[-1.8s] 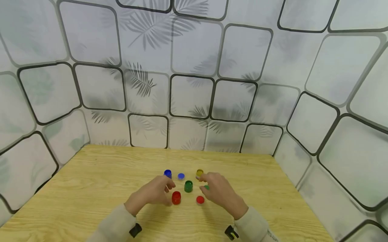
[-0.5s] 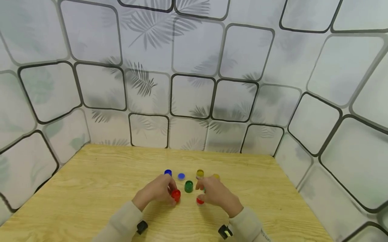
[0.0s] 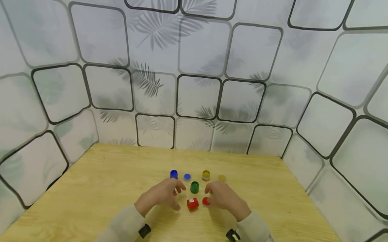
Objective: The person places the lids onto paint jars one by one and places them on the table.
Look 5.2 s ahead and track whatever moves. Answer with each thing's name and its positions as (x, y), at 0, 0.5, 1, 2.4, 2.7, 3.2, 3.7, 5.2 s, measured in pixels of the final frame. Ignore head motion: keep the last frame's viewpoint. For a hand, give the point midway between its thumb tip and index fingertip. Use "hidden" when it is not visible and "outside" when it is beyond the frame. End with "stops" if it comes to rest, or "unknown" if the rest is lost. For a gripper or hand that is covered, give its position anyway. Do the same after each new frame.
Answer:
red paint jar: (193, 204) (194, 205) (186, 201) (184, 198) (184, 197) (185, 196) (184, 196) (188, 202)
red jar lid: (206, 201) (206, 201) (206, 201) (206, 200) (206, 200) (207, 201) (206, 200) (194, 198)
left hand: (184, 199) (194, 208) (187, 205) (185, 201) (185, 200) (186, 199) (186, 199) (191, 205)
right hand: (206, 196) (207, 195) (207, 196) (203, 201) (203, 202) (204, 204) (203, 201) (190, 201)

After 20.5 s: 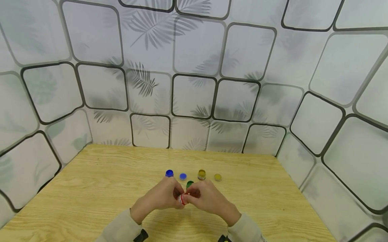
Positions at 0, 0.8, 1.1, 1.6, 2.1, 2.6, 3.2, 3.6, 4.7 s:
right hand: (183, 197) (182, 199) (182, 199) (183, 198) (183, 200) (183, 199) (183, 198) (183, 197) (198, 186)

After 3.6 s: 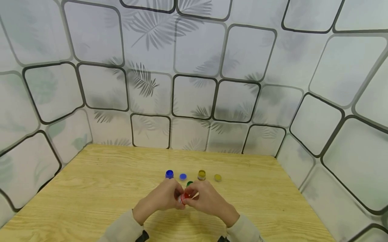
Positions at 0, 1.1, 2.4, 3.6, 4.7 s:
red paint jar: (182, 200) (182, 207) (185, 211) stops
red jar lid: (186, 197) (183, 204) (185, 207) stops
green paint jar: (190, 184) (190, 184) (190, 184) (190, 186) (172, 195)
left hand: (185, 204) (183, 210) (182, 196) (190, 188) (171, 199)
right hand: (183, 197) (198, 187) (204, 184) stops

